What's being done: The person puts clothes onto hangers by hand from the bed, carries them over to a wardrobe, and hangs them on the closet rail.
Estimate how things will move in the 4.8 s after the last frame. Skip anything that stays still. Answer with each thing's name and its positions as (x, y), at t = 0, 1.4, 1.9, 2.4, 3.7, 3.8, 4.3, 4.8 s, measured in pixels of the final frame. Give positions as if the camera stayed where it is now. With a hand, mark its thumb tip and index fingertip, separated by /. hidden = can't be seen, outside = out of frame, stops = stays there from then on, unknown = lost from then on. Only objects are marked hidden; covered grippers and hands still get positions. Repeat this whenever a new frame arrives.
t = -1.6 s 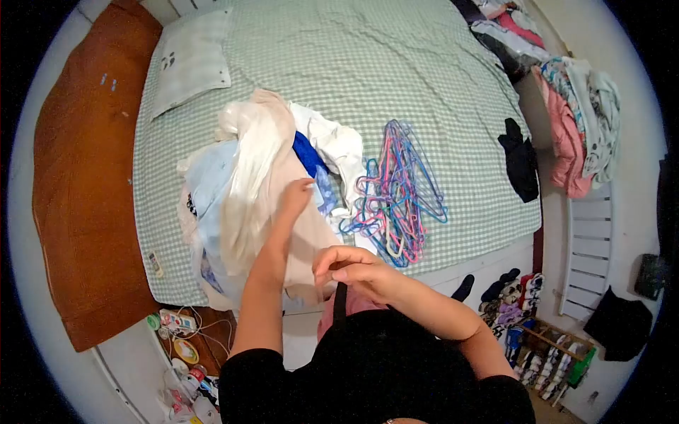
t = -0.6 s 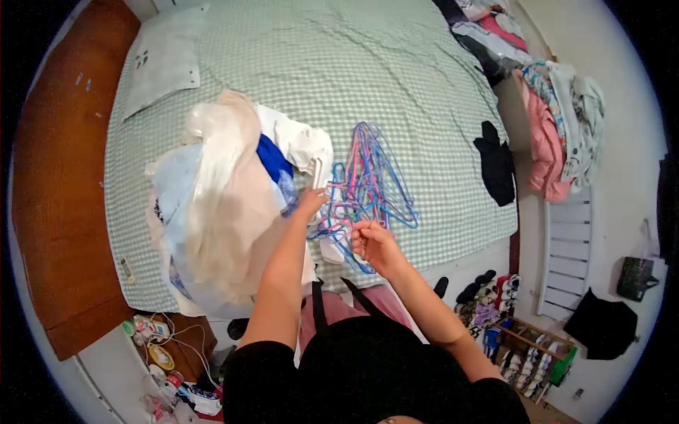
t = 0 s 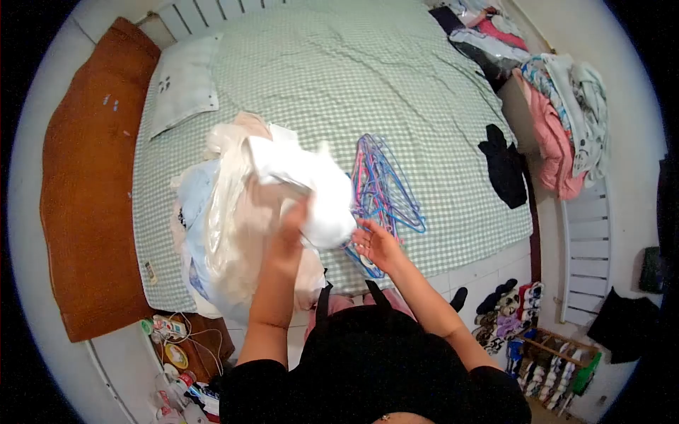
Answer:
white T-shirt: (316, 189) (329, 206) (342, 253) (340, 221) (304, 181) (304, 191) (234, 168) (230, 203)
left hand: (309, 197)/(325, 192) (227, 265)/(211, 252) (327, 250)/(333, 225) (255, 225)/(252, 221) (216, 222)/(211, 214) (183, 214)/(183, 205) (86, 192)/(83, 181) (213, 294)/(213, 288)
right hand: (372, 223)/(361, 222) (396, 178)/(376, 177) (378, 232)/(364, 196) (389, 171)/(389, 159) (409, 155)/(407, 139) (414, 139)/(412, 124) (340, 26)/(320, 8) (312, 223)/(303, 225)

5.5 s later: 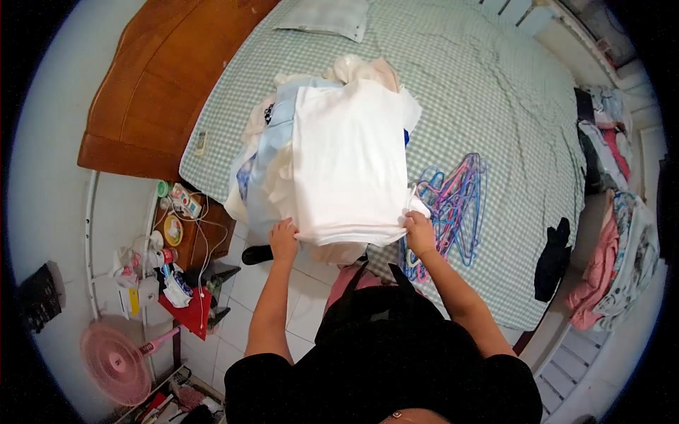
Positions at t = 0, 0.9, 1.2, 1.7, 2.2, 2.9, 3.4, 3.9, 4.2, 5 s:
white T-shirt: (350, 164) (343, 138) (346, 150) (342, 149) (350, 163) (377, 217) (382, 224) (377, 214) (378, 149) (350, 222)
left hand: (294, 233)/(296, 228) (252, 89)/(244, 87) (307, 185)/(308, 186) (311, 182)/(311, 175) (345, 234)/(344, 229) (333, 273)/(324, 269) (335, 286)/(334, 287) (304, 234)/(312, 235) (180, 213)/(196, 182) (299, 292)/(298, 291)
right hand: (409, 229)/(406, 226) (425, 87)/(426, 83) (402, 181)/(407, 177) (389, 186)/(389, 187) (382, 207)/(387, 203) (436, 270)/(437, 269) (439, 275)/(438, 275) (443, 239)/(440, 238) (519, 172)/(507, 152) (422, 271)/(421, 272)

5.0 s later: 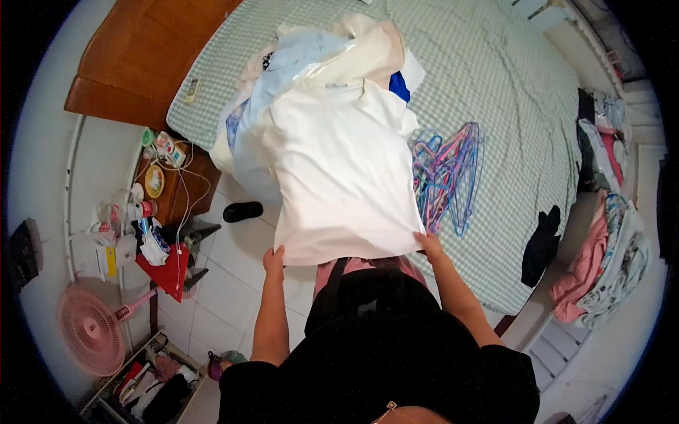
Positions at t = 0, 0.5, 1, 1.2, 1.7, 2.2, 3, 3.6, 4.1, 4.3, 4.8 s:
white T-shirt: (342, 175) (343, 175) (346, 167) (348, 168) (370, 156) (523, 184) (527, 214) stops
cream satin skirt: (345, 58) (345, 58) (345, 58) (345, 58) (345, 58) (345, 58) (345, 58) (339, 66) (354, 65) (345, 80) (335, 96)
light blue wire hanger: hidden hidden (473, 177) (472, 175) (479, 189) (485, 186) (495, 183) (513, 171) (469, 136) (459, 138) (451, 136)
left hand: (283, 245)/(281, 245) (285, 247)/(285, 250) (300, 245)/(298, 248) (307, 242)/(305, 244) (385, 228)/(381, 224) (465, 258)/(463, 255) (429, 235)/(426, 235) (348, 110)/(345, 94) (342, 87)/(335, 92) (319, 127)/(314, 136) (326, 128)/(311, 105)
right hand: (415, 232)/(414, 233) (418, 233)/(418, 237) (453, 207)/(453, 203) (446, 204)/(449, 199) (428, 205)/(417, 205) (579, 210)/(581, 198) (461, 203)/(462, 197) (493, 196)/(496, 195) (464, 180)/(469, 174) (458, 175)/(461, 172) (447, 186)/(450, 181)

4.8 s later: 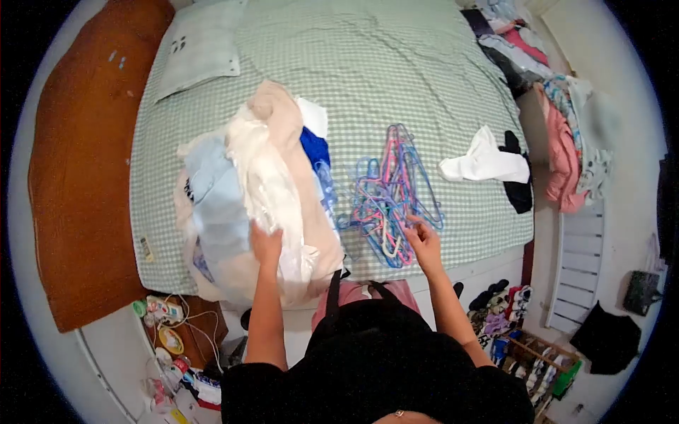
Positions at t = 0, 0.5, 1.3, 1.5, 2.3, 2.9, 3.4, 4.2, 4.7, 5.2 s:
cream satin skirt: (265, 196) (310, 226) (397, 357) (421, 364) (327, 382) (315, 351) (321, 340) (314, 343) (309, 340) (316, 340)
light blue wire hanger: (387, 212) (385, 232) (398, 289) (445, 302) (287, 330) (299, 372) (318, 334) (314, 330) (317, 321) (338, 308)
left hand: (278, 231)/(253, 220) (326, 244)/(318, 231) (327, 284)/(335, 274) (323, 298)/(331, 288) (246, 342)/(232, 327) (248, 309)/(262, 286) (304, 307)/(306, 290) (316, 309)/(311, 291) (310, 305)/(311, 290) (312, 306)/(304, 286)
right hand: (408, 230)/(407, 221) (391, 231)/(385, 231) (377, 287)/(371, 288) (401, 301)/(384, 285) (318, 273)/(316, 244) (297, 334)/(299, 327) (319, 322)/(323, 313) (327, 309)/(326, 307) (328, 304)/(328, 300) (346, 274)/(349, 273)

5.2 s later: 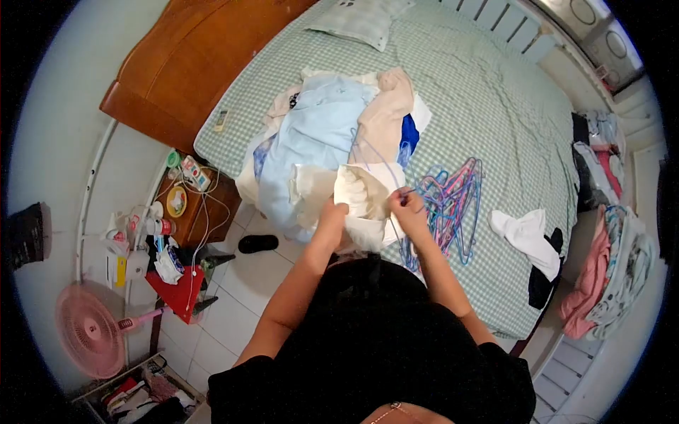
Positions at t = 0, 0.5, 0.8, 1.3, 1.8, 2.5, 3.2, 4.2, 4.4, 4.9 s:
cream satin skirt: (350, 201) (358, 202) (349, 195) (410, 108) (384, 188) (421, 182) (514, 8) (464, 103) stops
pale peach trousers: (384, 119) (384, 119) (384, 119) (384, 119) (384, 119) (384, 119) (387, 122) (398, 110) (398, 127) (392, 114)
light blue wire hanger: (387, 185) (393, 196) (407, 211) (460, 155) (416, 156) (500, 117) outside (430, 144) hidden hidden
left hand: (350, 204)/(353, 190) (341, 174)/(344, 174) (392, 192)/(393, 177) (347, 173)/(335, 157) (377, 192)/(375, 177) (356, 197)/(347, 164) (344, 208)/(340, 197) (373, 173)/(368, 173) (364, 204)/(363, 198) (269, 160)/(269, 154)
right hand: (393, 197)/(394, 201) (431, 214)/(428, 206) (402, 203)/(398, 200) (492, 126)/(492, 136) (424, 175)/(410, 171) (474, 115)/(471, 122) outside (403, 162)/(415, 157) (398, 153)/(396, 152) (433, 136)/(422, 108)

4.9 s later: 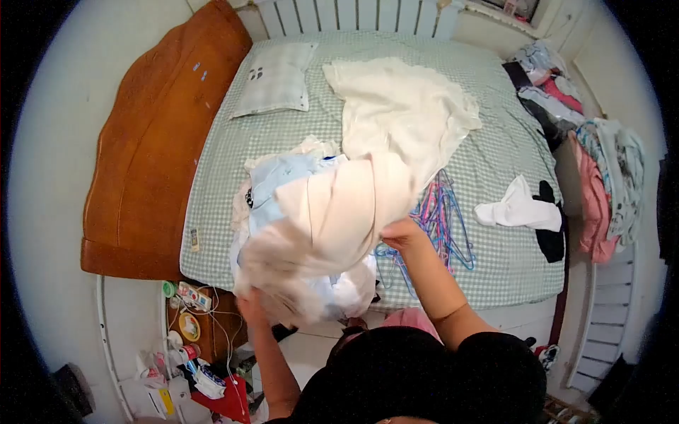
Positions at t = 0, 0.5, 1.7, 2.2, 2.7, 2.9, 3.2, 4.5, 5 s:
pale peach trousers: (334, 223) (317, 240) (323, 246) (342, 247) (358, 237) (364, 234) (358, 240) (305, 245) (329, 204)
purple hanger: hidden hidden hidden (451, 225) (447, 218) (443, 217) (443, 222) (403, 268) (405, 227)
left hand: (252, 286)/(250, 278) (289, 252)/(276, 237) (370, 288)/(365, 280) (327, 285)/(326, 274) (352, 288)/(348, 285) (357, 279)/(352, 271) (351, 279)/(347, 272) (367, 280)/(358, 259) (343, 291)/(330, 286)
right hand: (381, 224)/(361, 193) (348, 288)/(343, 268) (386, 270)/(388, 263) (444, 253)/(445, 251) (446, 253)/(445, 248) (435, 247)/(436, 243) (440, 246)/(443, 247) (396, 254)/(389, 258) (413, 170)/(411, 178)

